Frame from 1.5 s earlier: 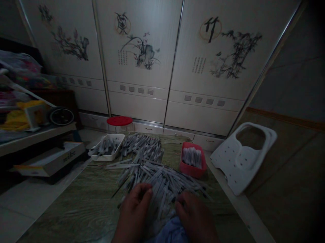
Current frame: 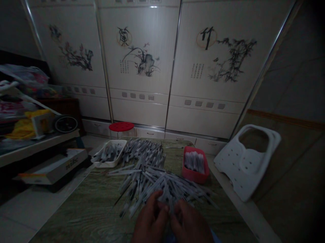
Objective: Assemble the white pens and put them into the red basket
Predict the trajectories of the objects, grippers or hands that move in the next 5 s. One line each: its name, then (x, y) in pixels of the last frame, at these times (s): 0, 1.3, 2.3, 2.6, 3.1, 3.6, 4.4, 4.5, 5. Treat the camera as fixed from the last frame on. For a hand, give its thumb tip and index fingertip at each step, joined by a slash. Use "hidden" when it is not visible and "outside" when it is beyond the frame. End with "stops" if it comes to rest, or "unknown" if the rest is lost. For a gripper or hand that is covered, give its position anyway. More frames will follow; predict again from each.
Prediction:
translucent white pen barrel: hidden (171, 190) (168, 189) (165, 188) (165, 188) (165, 188) (180, 201) (181, 201) (184, 205)
left hand: (168, 206)/(165, 193) (159, 197)/(157, 201) (158, 195)/(156, 199) (155, 194)/(152, 197) (156, 194)/(154, 198) (155, 194)/(153, 199) (168, 203)/(165, 207) (168, 203)/(165, 207) (170, 206)/(167, 210)
right hand: (177, 216)/(175, 217) (201, 207)/(194, 203) (198, 210)/(190, 204) (192, 213)/(187, 204) unknown

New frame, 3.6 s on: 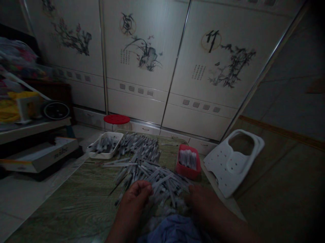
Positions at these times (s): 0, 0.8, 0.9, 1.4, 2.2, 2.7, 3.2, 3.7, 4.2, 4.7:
translucent white pen barrel: (162, 180) (175, 192) (176, 192) (178, 196) (180, 198) (179, 196) (179, 196) (179, 198) (181, 197) (176, 190)
left hand: (152, 185)/(150, 190) (164, 194)/(160, 197) (164, 194)/(160, 197) (166, 196)/(161, 200) (169, 198)/(164, 202) (167, 197)/(163, 202) (167, 197)/(162, 202) (167, 196)/(163, 203) (175, 210)/(173, 210) (172, 203)/(170, 204)
right hand: (195, 207)/(190, 208) (209, 183)/(206, 186) (210, 183)/(207, 186) (210, 185)/(206, 189) (205, 186)/(201, 192) (211, 184)/(203, 181) (212, 184)/(209, 175) (194, 190)/(189, 185) (198, 189)/(194, 187) (197, 208)/(194, 208)

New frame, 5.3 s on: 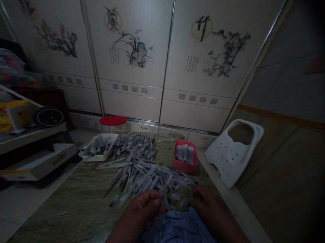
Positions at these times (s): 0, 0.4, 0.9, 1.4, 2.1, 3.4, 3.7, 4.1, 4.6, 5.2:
translucent white pen barrel: (166, 187) (167, 187) (169, 190) (178, 200) (181, 202) (182, 206) stops
left hand: (161, 199)/(161, 199) (162, 198)/(161, 199) (164, 202)/(164, 202) (169, 213)/(170, 213) (171, 215)/(172, 216) (172, 215)/(174, 218) (170, 214)/(172, 217) (171, 215)/(173, 217) stops
right hand: (196, 201)/(194, 201) (192, 204)/(194, 207) (191, 195)/(191, 195) (191, 195)/(190, 194) (194, 197)/(191, 195) (191, 192)/(196, 209) (192, 195)/(192, 205) (193, 190)/(194, 208) stops

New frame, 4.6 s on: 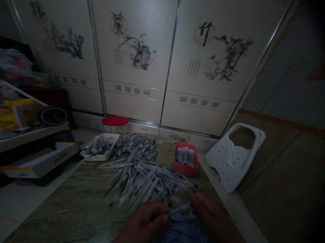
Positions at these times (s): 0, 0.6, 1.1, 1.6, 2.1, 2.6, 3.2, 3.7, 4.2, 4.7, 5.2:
translucent white pen barrel: (180, 209) (181, 209) (181, 210) (185, 208) (189, 209) (209, 196) (201, 201) (199, 200) (208, 193) (213, 191) (212, 191)
left hand: (171, 218)/(172, 219) (170, 219)/(174, 219) (171, 221)/(172, 225) (173, 221)/(176, 220) (179, 225)/(183, 222) (180, 221)/(188, 213) (187, 229)/(187, 215) (176, 215)/(183, 209) (185, 217)/(194, 213) (186, 216)/(191, 217) (185, 216)/(191, 217)
right hand: (192, 194)/(195, 213) (192, 194)/(195, 211) (191, 195)/(196, 212) (195, 192)/(195, 209) (199, 195)/(200, 212) (225, 189)/(223, 201) (216, 189)/(216, 202) (215, 188)/(214, 202) (226, 187)/(222, 197) (231, 186)/(228, 197) (231, 186)/(226, 195)

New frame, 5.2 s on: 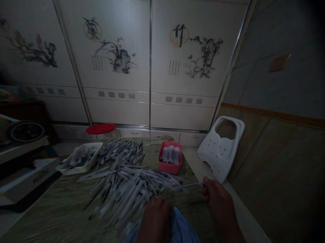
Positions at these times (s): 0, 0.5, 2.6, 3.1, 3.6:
translucent white pen barrel: (190, 186) (175, 191) (141, 208) (137, 203) hidden
left hand: (165, 216)/(173, 215) (149, 195)/(147, 191) (131, 194)/(135, 193) (124, 192)/(127, 190) (113, 190)/(115, 184)
right hand: (205, 179)/(203, 188) (192, 181)/(189, 192) unknown

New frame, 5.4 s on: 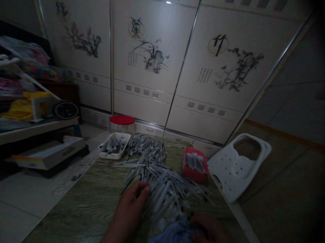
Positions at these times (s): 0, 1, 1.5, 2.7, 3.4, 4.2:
translucent white pen barrel: hidden hidden hidden (165, 191) (153, 187) (157, 188)
left hand: (152, 186)/(151, 190) (141, 194)/(146, 193) (141, 196)/(142, 194) (155, 190)/(154, 188) (150, 181)/(151, 183) (154, 182)/(155, 184)
right hand: (197, 235)/(190, 227) (172, 186)/(169, 180) (169, 181)/(167, 180) (178, 192)/(177, 195) (197, 198)/(195, 199) (187, 198)/(186, 201)

